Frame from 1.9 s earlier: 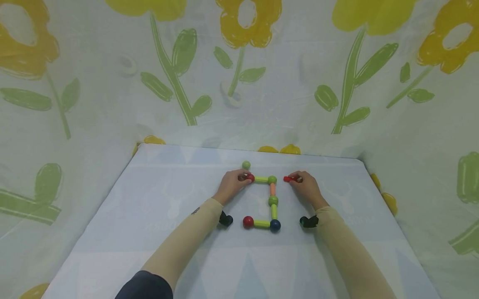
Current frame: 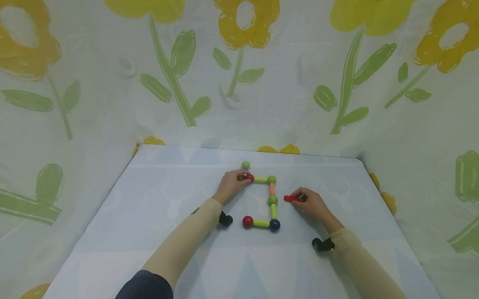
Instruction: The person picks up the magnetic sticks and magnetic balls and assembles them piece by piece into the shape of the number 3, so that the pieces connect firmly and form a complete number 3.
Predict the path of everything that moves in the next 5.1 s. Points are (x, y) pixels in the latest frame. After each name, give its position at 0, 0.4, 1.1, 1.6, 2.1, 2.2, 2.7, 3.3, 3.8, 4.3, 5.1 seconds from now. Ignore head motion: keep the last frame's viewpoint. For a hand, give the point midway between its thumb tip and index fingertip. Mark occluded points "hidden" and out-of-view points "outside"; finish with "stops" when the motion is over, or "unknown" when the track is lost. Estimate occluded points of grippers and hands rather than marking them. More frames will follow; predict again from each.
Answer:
red magnetic stick: (291, 199) (292, 199) (290, 196) (283, 192) (272, 191) (270, 192) (261, 196) stops
right hand: (292, 201) (292, 202) (291, 198) (283, 195) (271, 193) (269, 194) (261, 197) (260, 200) (261, 200) (265, 198) (271, 200)

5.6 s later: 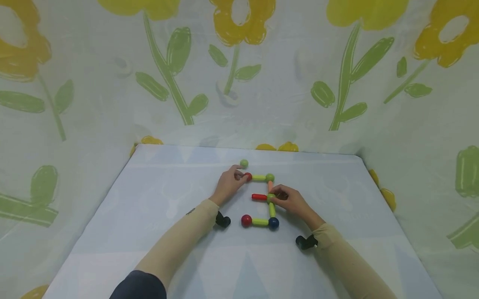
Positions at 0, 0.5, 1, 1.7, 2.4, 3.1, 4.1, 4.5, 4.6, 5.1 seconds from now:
light green magnetic ball: (244, 164) (244, 164) (244, 164) (244, 164) (244, 164) (241, 165) (238, 173) (237, 177) (237, 179) (238, 186)
left hand: (244, 173) (238, 170) (236, 166) (240, 164) (243, 164) (240, 165) (236, 174) (236, 179) (236, 180) (237, 187)

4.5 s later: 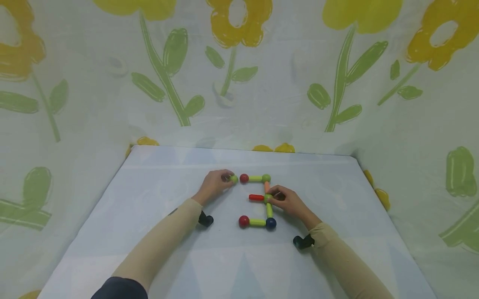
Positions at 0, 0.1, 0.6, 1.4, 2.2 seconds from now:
light green magnetic ball: (234, 179) (234, 180) (235, 187) (244, 196) hidden
left hand: (233, 180) (233, 181) (234, 188) (243, 197) unknown

